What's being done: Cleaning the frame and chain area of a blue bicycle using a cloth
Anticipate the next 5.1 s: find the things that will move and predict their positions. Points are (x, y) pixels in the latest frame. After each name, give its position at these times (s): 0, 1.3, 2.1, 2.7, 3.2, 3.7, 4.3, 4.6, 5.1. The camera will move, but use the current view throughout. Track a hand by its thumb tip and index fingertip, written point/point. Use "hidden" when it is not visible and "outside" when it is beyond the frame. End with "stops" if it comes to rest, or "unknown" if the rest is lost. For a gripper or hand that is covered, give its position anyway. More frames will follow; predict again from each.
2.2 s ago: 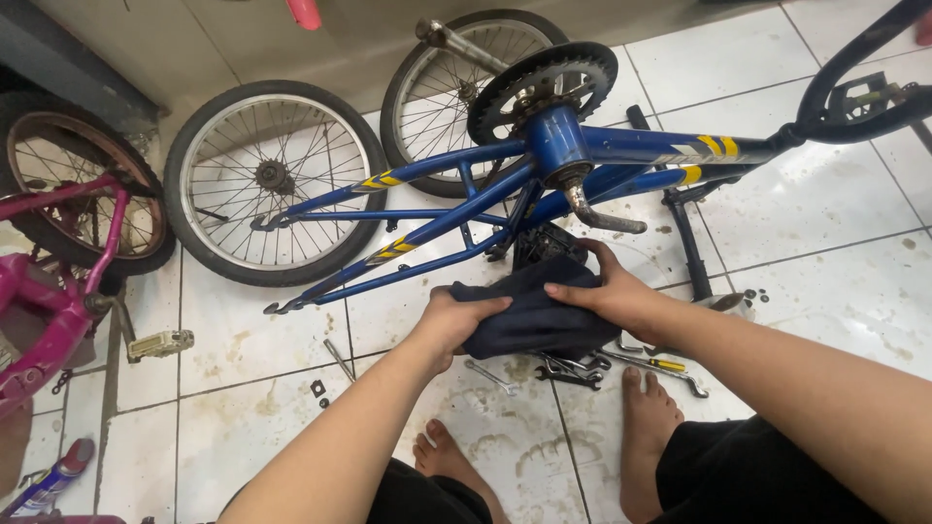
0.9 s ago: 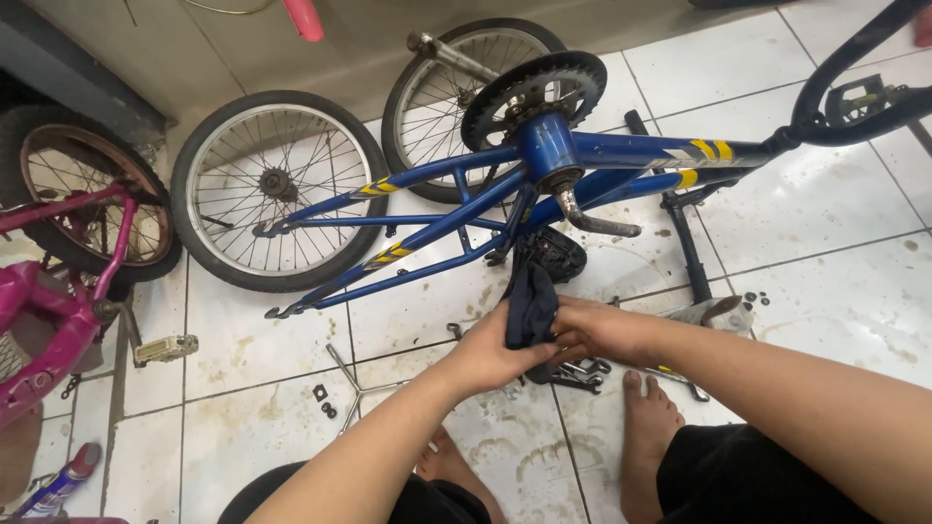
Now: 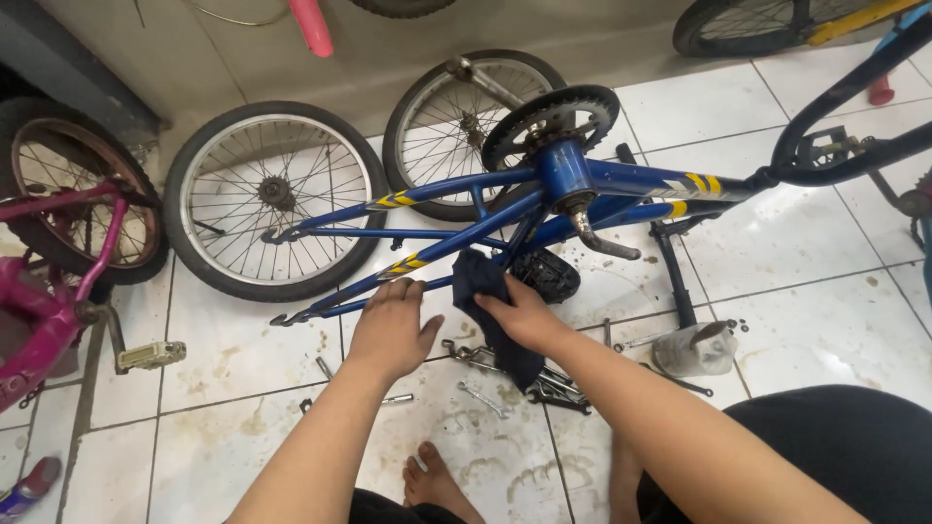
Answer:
dark navy cloth: (492, 309) (454, 347) (465, 335) (481, 388) (474, 378) stops
bicycle chain: (524, 233) hidden hidden (523, 230) (525, 233) (468, 221) (441, 202) stops
left hand: (443, 314)/(422, 288) (450, 315)/(429, 312) (460, 322)/(441, 311) (473, 355)/(461, 334) (346, 254)/(337, 249) (430, 172)/(440, 156) (449, 207)/(462, 189) stops
right hand: (473, 291)/(476, 280) (471, 250)/(462, 245) (472, 253)/(475, 231) (465, 266)/(492, 221) (458, 268)/(494, 222) (459, 241)/(460, 219) (417, 208)/(426, 195) (430, 225)/(438, 207) (439, 215)/(446, 201)

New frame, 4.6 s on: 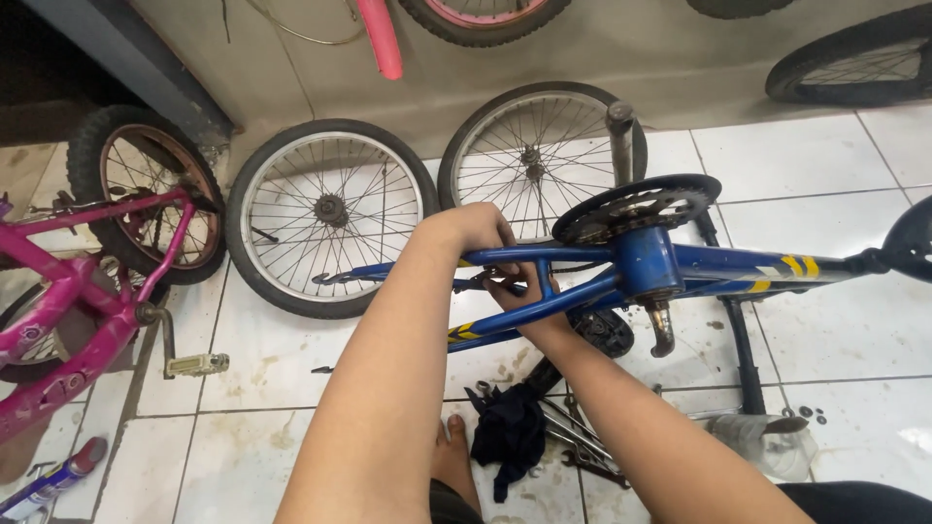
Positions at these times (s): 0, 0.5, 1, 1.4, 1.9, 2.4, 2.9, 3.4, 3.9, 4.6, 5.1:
left hand: (509, 272)/(522, 255) (504, 271)/(517, 251) (504, 268)/(519, 248) (505, 268)/(519, 247) (510, 274)/(518, 249) (508, 270)/(517, 248) (508, 280)/(509, 249) (512, 284)/(508, 258) (503, 272)/(504, 260) (479, 286)/(492, 251) (476, 299)/(481, 263)
right hand: (483, 282)/(494, 261) (495, 274)/(504, 256) (503, 246)/(508, 250) (504, 247)/(501, 257) (505, 256)/(505, 265) (496, 260)/(500, 263) (499, 254)/(510, 258) (508, 252)/(505, 264) (500, 263)/(506, 266) (509, 271)/(515, 268) (501, 283)/(499, 269)

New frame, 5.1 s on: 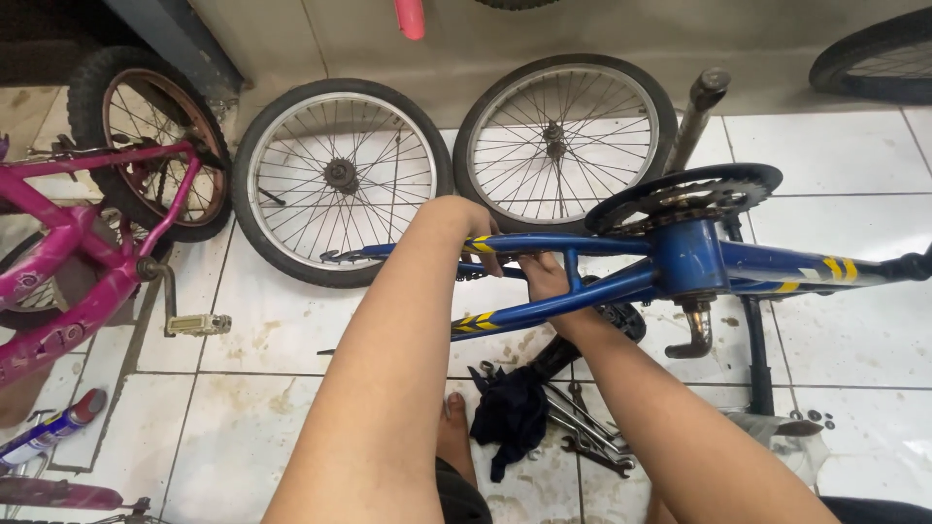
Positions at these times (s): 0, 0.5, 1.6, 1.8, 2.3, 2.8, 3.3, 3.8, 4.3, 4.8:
bicycle chain: (510, 261) (505, 258) (506, 263) (505, 261) (504, 264) (504, 265) (503, 262) (498, 262) (499, 264) (500, 280)
left hand: (494, 276)/(500, 240) (488, 270)/(491, 249) (489, 273)/(483, 255) stops
right hand: (518, 262)/(516, 247) (520, 246)/(520, 247) (522, 241)/(515, 250) (521, 242)/(516, 247) (503, 267)/(506, 263) (507, 255)/(522, 239) (514, 242)/(546, 224) (506, 236)/(509, 240) (516, 250)/(520, 251) (509, 267)/(519, 282)

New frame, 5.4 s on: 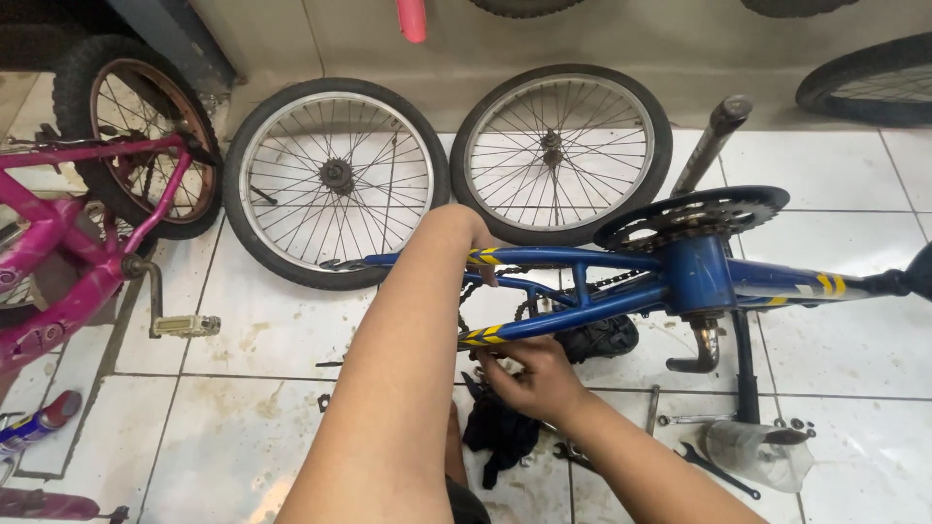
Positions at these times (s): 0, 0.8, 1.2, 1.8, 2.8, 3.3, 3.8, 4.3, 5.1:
left hand: (490, 282)/(474, 263) (489, 290)/(480, 283) (485, 277)/(476, 271) (495, 276)/(487, 256) (498, 271)/(490, 252) (510, 264)/(492, 251) (511, 260)/(498, 240) (506, 256)/(497, 236) (516, 246)/(497, 235)
right hand: (483, 348)/(475, 347) (522, 258)/(522, 262) (508, 251)/(521, 239) (518, 264)/(526, 222) (511, 258)/(523, 231) (518, 266)/(523, 238) (536, 266)/(539, 244) (535, 261)/(534, 236) (546, 255)/(540, 229)

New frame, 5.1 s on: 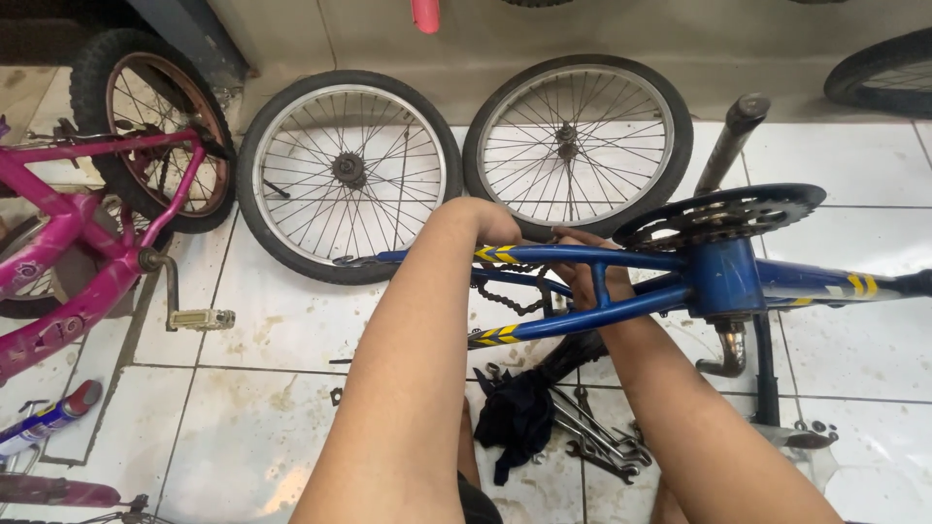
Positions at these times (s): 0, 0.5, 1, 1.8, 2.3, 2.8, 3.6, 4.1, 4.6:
bicycle chain: (504, 298) (505, 296) (513, 294) (522, 280) (527, 282) (529, 280) (538, 277) (538, 279) (541, 272)
left hand: (532, 244)/(512, 231) (536, 241)/(512, 231) (542, 243)/(514, 236) (544, 278)/(546, 240) (541, 272)/(538, 241) (542, 277)/(537, 239) (522, 262)/(538, 250) (524, 261)/(532, 249) (535, 230)/(533, 219)
right hand: (562, 252)/(556, 226) (560, 258)/(561, 231) (562, 264)/(552, 246) (559, 262)/(552, 256) (541, 261)/(542, 254) (557, 275)/(557, 254) (557, 252)/(562, 249) (551, 250)/(546, 251) (552, 250)/(554, 263)

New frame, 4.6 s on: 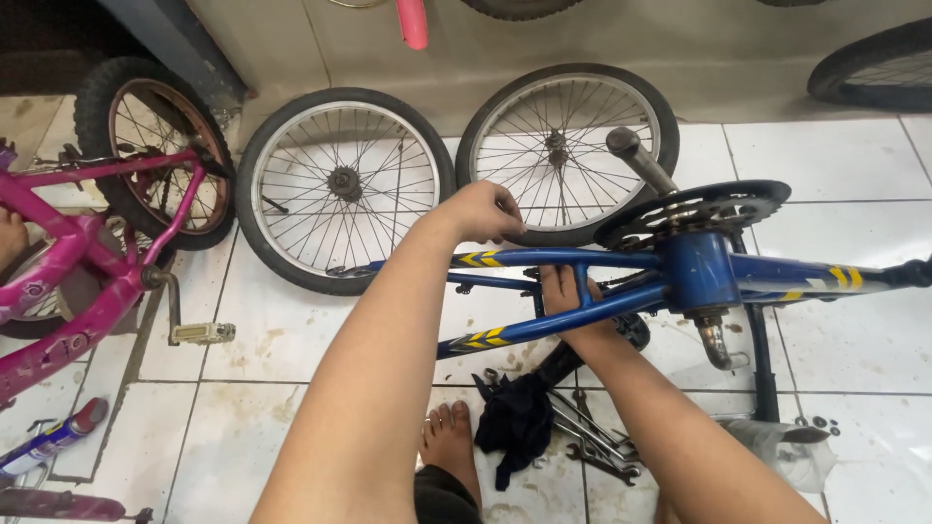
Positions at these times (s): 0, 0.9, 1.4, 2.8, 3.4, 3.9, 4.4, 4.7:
bicycle chain: (530, 275) (486, 282) (484, 279) (468, 292) (472, 292) (485, 298) (493, 292) (523, 277)
left hand: (522, 235)/(520, 225) (401, 328)/(392, 320) (449, 318)/(435, 289) (466, 302)/(461, 299) (461, 292)/(468, 296) (458, 290)/(464, 296) (461, 305)/(460, 300) (448, 309)/(441, 300)
right hand: (540, 254)/(544, 267) (497, 258)/(506, 257) (486, 290)/(499, 290) (481, 280)/(488, 236) (494, 291)/(509, 290) (507, 291)/(518, 283) (512, 291)/(518, 294) (530, 298)/(534, 298)

